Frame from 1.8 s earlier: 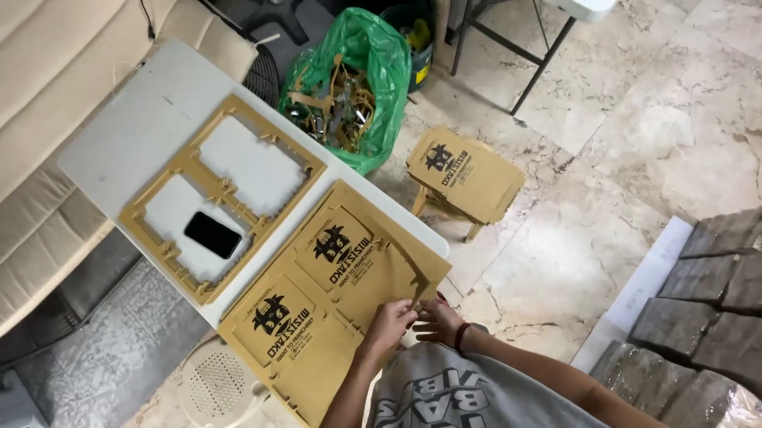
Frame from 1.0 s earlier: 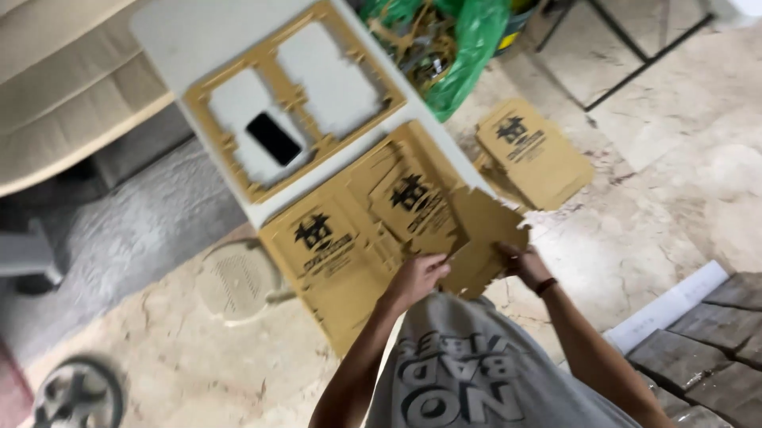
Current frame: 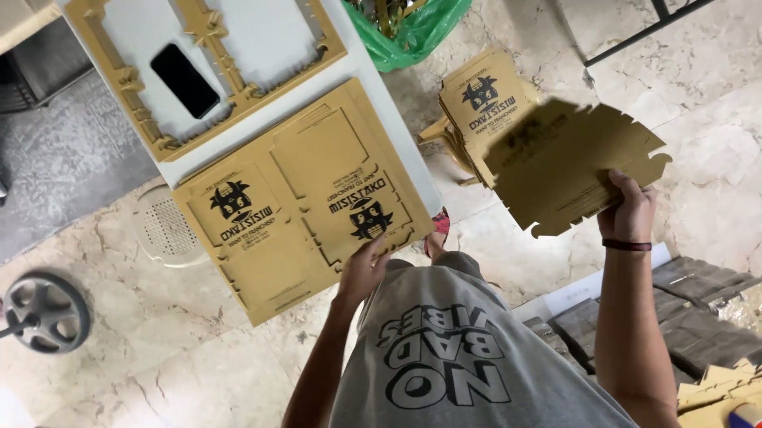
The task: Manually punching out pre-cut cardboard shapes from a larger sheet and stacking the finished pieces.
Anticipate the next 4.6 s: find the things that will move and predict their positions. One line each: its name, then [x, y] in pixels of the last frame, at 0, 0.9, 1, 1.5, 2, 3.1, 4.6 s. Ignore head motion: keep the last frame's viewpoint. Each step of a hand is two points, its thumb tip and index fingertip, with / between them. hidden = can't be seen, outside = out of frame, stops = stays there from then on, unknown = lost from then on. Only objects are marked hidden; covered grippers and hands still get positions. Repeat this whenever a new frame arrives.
printed cardboard cutout: [574, 164] [500, 134] [500, 134] [500, 134] [500, 134] hidden hidden
printed cardboard cutout: [252, 235] [252, 235] [252, 235] [252, 235] [272, 248] [277, 250] [270, 251]
two-window cardboard frame: [300, 204] [300, 204] [300, 204] [300, 204] [321, 232] [327, 227] [314, 229]
left hand: [390, 255]/[385, 233] [356, 326]/[346, 318] [338, 320]/[331, 315] [309, 270]/[283, 244] [333, 282]/[305, 250] [334, 288]/[314, 244] [328, 290]/[303, 251]
right hand: [614, 173]/[613, 175] [500, 201]/[504, 204] [474, 222]/[472, 222] [342, 275]/[343, 285] [322, 299]/[328, 303] [338, 285]/[346, 288] [321, 293]/[333, 295]

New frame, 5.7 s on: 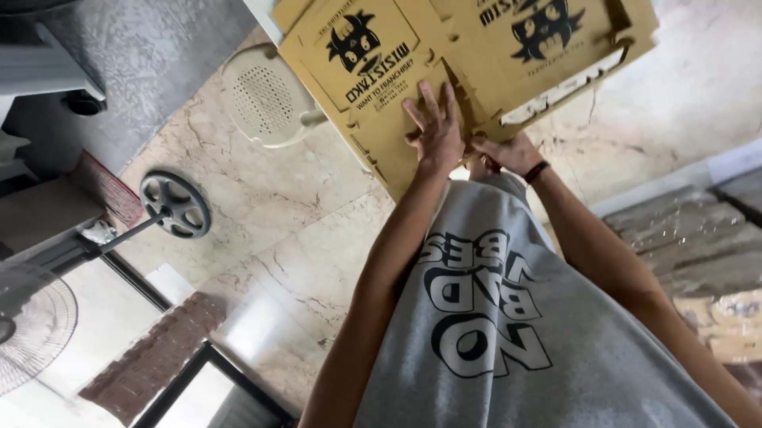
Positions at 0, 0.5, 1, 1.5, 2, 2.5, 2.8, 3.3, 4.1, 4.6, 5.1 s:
two-window cardboard frame: [455, 50] [451, 68] [465, 91] [482, 107] [470, 82] [446, 53] [442, 53] [437, 37] [441, 33] [437, 23] [434, 32]
left hand: [450, 138]/[445, 85] [395, 160]/[433, 130] [406, 158]/[439, 132] [404, 157]/[445, 139] [409, 160]/[446, 138] [405, 154]/[443, 138] [399, 163]/[438, 139] [367, 155]/[337, 122] [366, 152]/[333, 135] [362, 138]/[344, 106] [356, 140]/[355, 112]
right hand: [465, 135]/[478, 153] [403, 182]/[405, 194] [415, 178]/[416, 199] [409, 188]/[397, 202] [414, 177]/[406, 185] [407, 182]/[398, 202] [402, 181]/[394, 208] [502, 151]/[505, 145] outside outside outside

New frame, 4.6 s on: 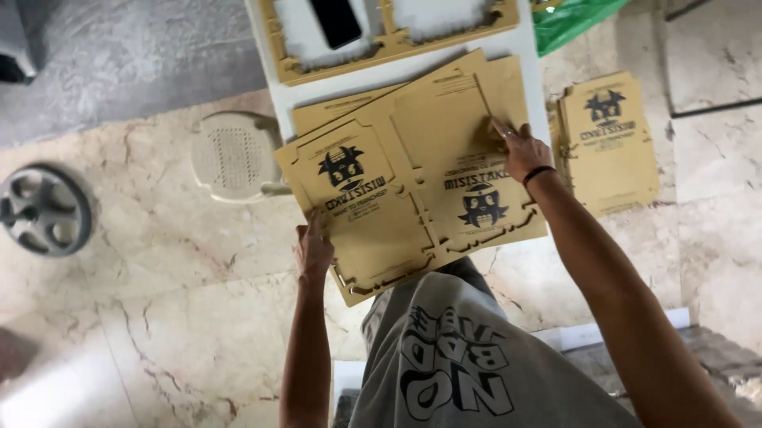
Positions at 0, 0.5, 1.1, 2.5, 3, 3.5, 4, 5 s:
two-window cardboard frame: [417, 181] [414, 184] [421, 188] [434, 181] [409, 57] outside outside [391, 5]
left hand: [327, 238]/[321, 207] [320, 237]/[328, 214] [327, 235]/[327, 219] [342, 219]/[347, 204] [269, 112]/[280, 79] outside outside [278, 98]/[231, 71]
right hand: [511, 155]/[495, 117] [521, 146]/[499, 134] [527, 155]/[515, 134] [547, 148]/[531, 134] [583, 15]/outside outside outside [474, 75]/[471, 61]

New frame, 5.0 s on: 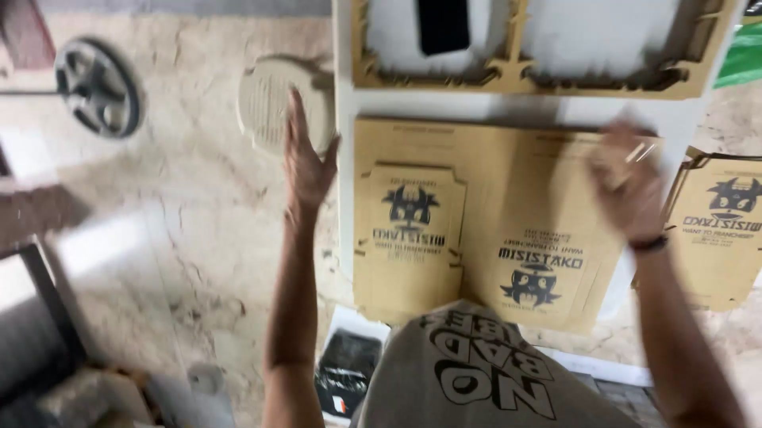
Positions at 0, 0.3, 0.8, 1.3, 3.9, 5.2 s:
printed cardboard cutout: [410, 244] [410, 237] [418, 252] [460, 288] [706, 247] [706, 247]
left hand: [340, 129]/[291, 93] [380, 293]/[344, 278] [387, 330]/[383, 308] [415, 384]/[405, 345] [425, 19]/outside [379, 287]/[360, 252]
right hand: [592, 161]/[596, 142] [472, 306]/[479, 278] [470, 321]/[474, 306] [485, 375]/[499, 352] unknown

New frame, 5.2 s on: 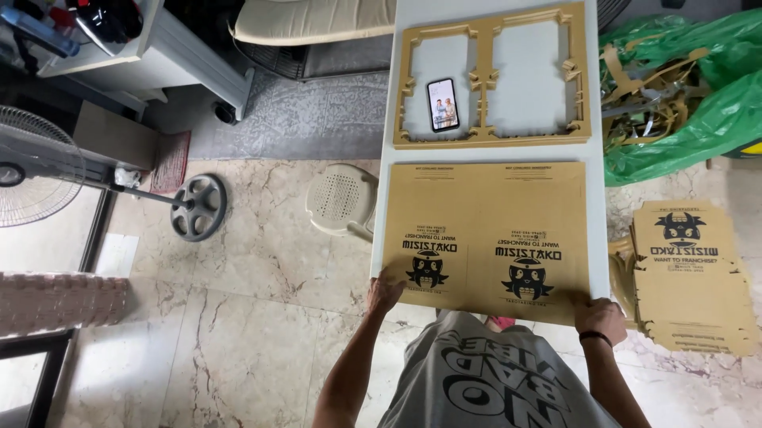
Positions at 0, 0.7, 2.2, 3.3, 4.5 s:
printed pre-cut cardboard sheet: [486, 240] [481, 232] [471, 249] [480, 244] [480, 234]
left hand: [404, 285]/[391, 265] [383, 283]/[385, 278] [521, 330]/[551, 289] [555, 303]/[556, 246] [552, 275]/[556, 226]
right hand: [579, 292]/[592, 309] [575, 291]/[587, 296] [535, 339]/[546, 349] [563, 315]/[559, 332] [590, 256]/[587, 274]

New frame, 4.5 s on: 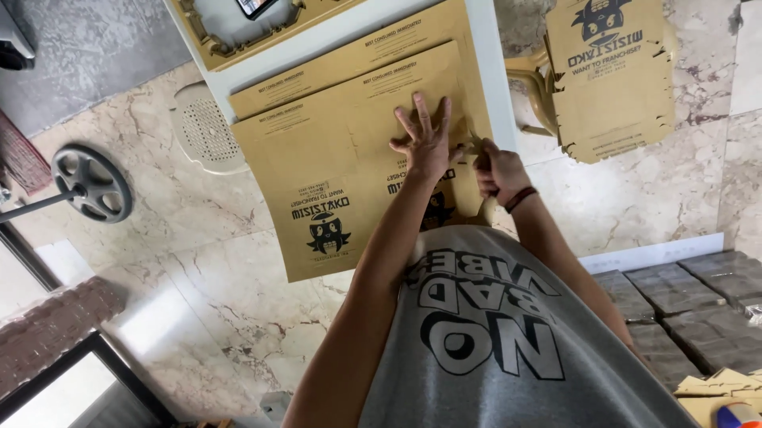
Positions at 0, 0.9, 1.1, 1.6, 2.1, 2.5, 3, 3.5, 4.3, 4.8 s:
printed pre-cut cardboard sheet: [363, 155] [364, 163] [365, 162] [358, 180] [386, 171] [380, 168] [374, 183] [374, 197] [372, 191] [356, 194]
left hand: [458, 157]/[446, 102] [419, 171]/[427, 128] [410, 200]/[418, 153] [413, 207]/[420, 155] [379, 239]/[366, 189] [377, 232]/[365, 189] [367, 229]/[360, 185] [370, 240]/[356, 185] [338, 241]/[340, 201] [308, 220]/[289, 190]
right hand: [484, 142]/[482, 171] [491, 235]/[487, 234] [408, 242]/[394, 246] [389, 238]/[382, 251] [380, 246]/[392, 242] [372, 251]/[381, 249] [342, 269]/[349, 268] [323, 275]/[321, 293] [313, 269]/[314, 281] [315, 263]/[316, 261]

